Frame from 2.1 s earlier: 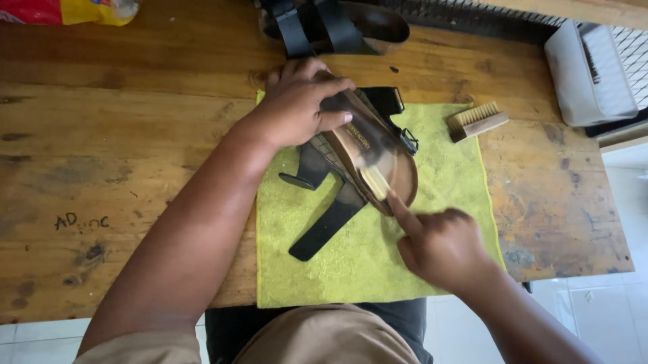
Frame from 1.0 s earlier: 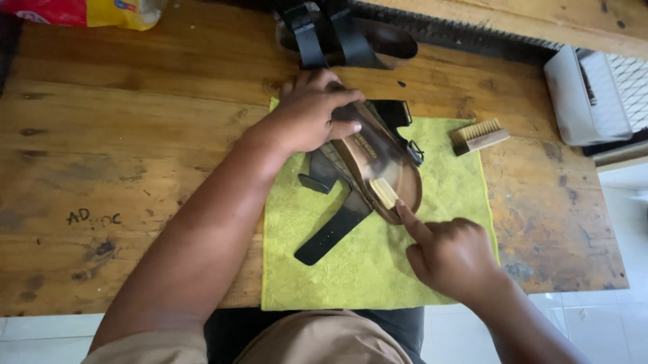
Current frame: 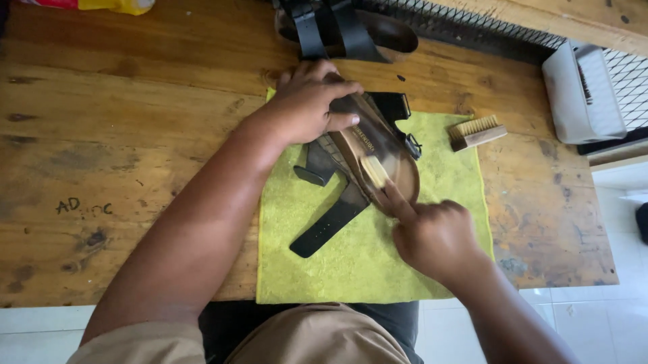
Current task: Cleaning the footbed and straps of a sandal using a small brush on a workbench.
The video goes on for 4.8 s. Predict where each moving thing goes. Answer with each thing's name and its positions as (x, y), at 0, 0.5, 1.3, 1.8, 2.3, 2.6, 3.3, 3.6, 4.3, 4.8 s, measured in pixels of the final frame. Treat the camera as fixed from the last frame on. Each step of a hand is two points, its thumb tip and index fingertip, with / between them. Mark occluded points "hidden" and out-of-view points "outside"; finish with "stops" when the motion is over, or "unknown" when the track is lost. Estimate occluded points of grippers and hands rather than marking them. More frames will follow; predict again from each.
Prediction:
small black-handled brush: (390, 193) (399, 211) (390, 191) (399, 212) (395, 204) (399, 208) (390, 192) (383, 187) (400, 208) (386, 188)
right hand: (407, 226)/(389, 187) (419, 232)/(398, 198) (406, 220)/(387, 184) (418, 238)/(396, 202) (415, 227)/(393, 195) (418, 233)/(396, 199) (405, 216)/(388, 185) (397, 218)/(382, 184) (421, 230)/(396, 198) (401, 217)/(385, 185)

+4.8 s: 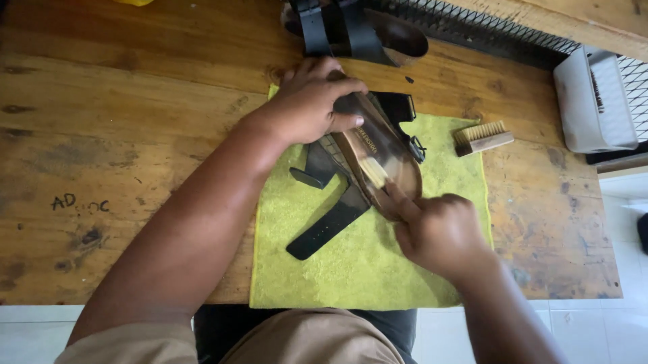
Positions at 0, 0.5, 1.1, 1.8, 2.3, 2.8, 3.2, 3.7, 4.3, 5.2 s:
small black-handled brush: (391, 192) (382, 181) (404, 212) (393, 197) (401, 208) (394, 201) (396, 202) (386, 183) (397, 206) (427, 173)
right hand: (405, 222)/(390, 188) (396, 212)/(383, 176) (422, 234)/(397, 199) (411, 223)/(390, 188) (417, 233)/(396, 198) (408, 225)/(391, 190) (409, 226)/(392, 191) (390, 206)/(385, 175) (412, 232)/(396, 197) (439, 194)/(433, 163)

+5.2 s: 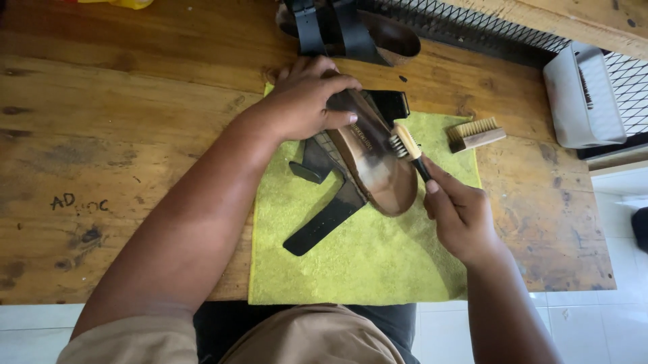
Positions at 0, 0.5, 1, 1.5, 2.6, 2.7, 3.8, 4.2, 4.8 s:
small black-handled brush: (420, 167) (426, 168) (413, 180) (422, 174) (428, 182) (416, 185) (388, 194) (382, 186) (391, 199)
right hand: (433, 187)/(426, 157) (433, 190)/(431, 162) (426, 193)/(427, 182) (441, 185)/(436, 178) (441, 205)/(440, 191) (427, 213)/(421, 200) (394, 221)/(390, 197) (388, 214)/(383, 192) (402, 223)/(395, 199)

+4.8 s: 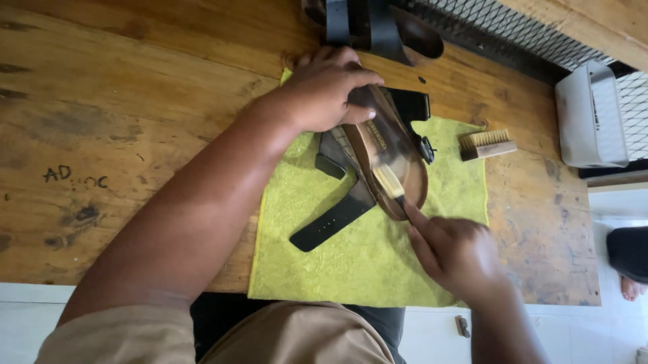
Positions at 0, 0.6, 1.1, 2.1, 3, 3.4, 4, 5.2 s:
small black-handled brush: (402, 203) (411, 211) (394, 193) (393, 186) (405, 203) (398, 192) (407, 205) (392, 183)
right hand: (412, 229)/(406, 203) (421, 235)/(410, 205) (403, 226)/(400, 195) (401, 224)/(393, 190) (415, 235)/(402, 206) (408, 228)/(410, 220) (416, 234)/(402, 204) (404, 218)/(410, 217)

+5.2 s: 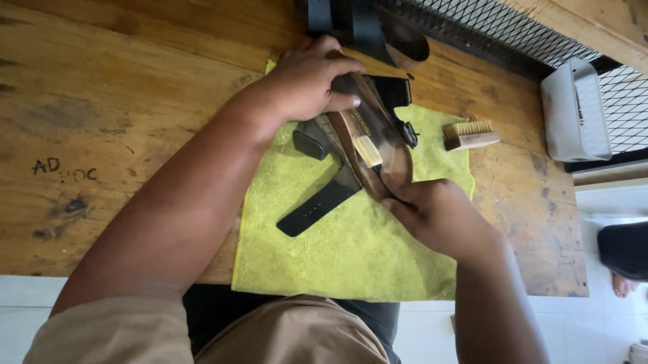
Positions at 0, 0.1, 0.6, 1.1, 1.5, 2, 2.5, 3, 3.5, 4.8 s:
small black-handled brush: (381, 174) (391, 183) (392, 185) (375, 171) (385, 176) (402, 195) (379, 170) (401, 195) (386, 174) (399, 188)
right hand: (393, 208)/(399, 208) (404, 218)/(399, 200) (404, 216)/(392, 191) (383, 206)/(375, 180) (396, 213)/(385, 188) (407, 220)/(394, 193) (386, 206)/(378, 185) (411, 222)/(398, 197) (393, 207)/(385, 182) (410, 215)/(396, 189)

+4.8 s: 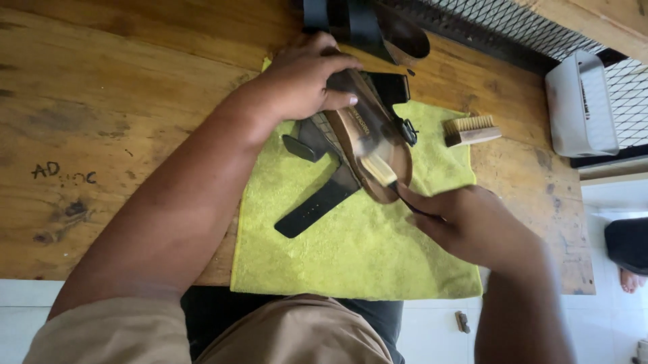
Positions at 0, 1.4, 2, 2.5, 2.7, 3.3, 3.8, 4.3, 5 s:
sandal with unbuckled black straps: (362, 122) (361, 124) (362, 123) (361, 123) (361, 123) (373, 113) (377, 116) (374, 119) (366, 124)
small black-handled brush: (398, 189) (466, 166) (497, 148) (497, 148) (497, 148) (497, 148) (497, 148) (497, 148) hidden
wooden block brush: (472, 130) (472, 130) (474, 125) (467, 128) (467, 131) (480, 146) (453, 148) (432, 130) (416, 134)
left hand: (354, 104)/(360, 66) (354, 100)/(361, 63) (357, 99)/(362, 58) (355, 100)/(361, 56) (355, 102)/(358, 54) (367, 61)/outside (340, 19)/(377, 16) (347, 26)/(369, 33) (329, 46)/(359, 39)
right hand: (410, 214)/(396, 189) (449, 189)/(446, 174) (471, 161)/(470, 116) (457, 148)/(466, 112) (457, 146)/(470, 114) (456, 156)/(477, 133) (434, 162)/(454, 132) (413, 153)/(432, 126) (405, 158)/(418, 134)

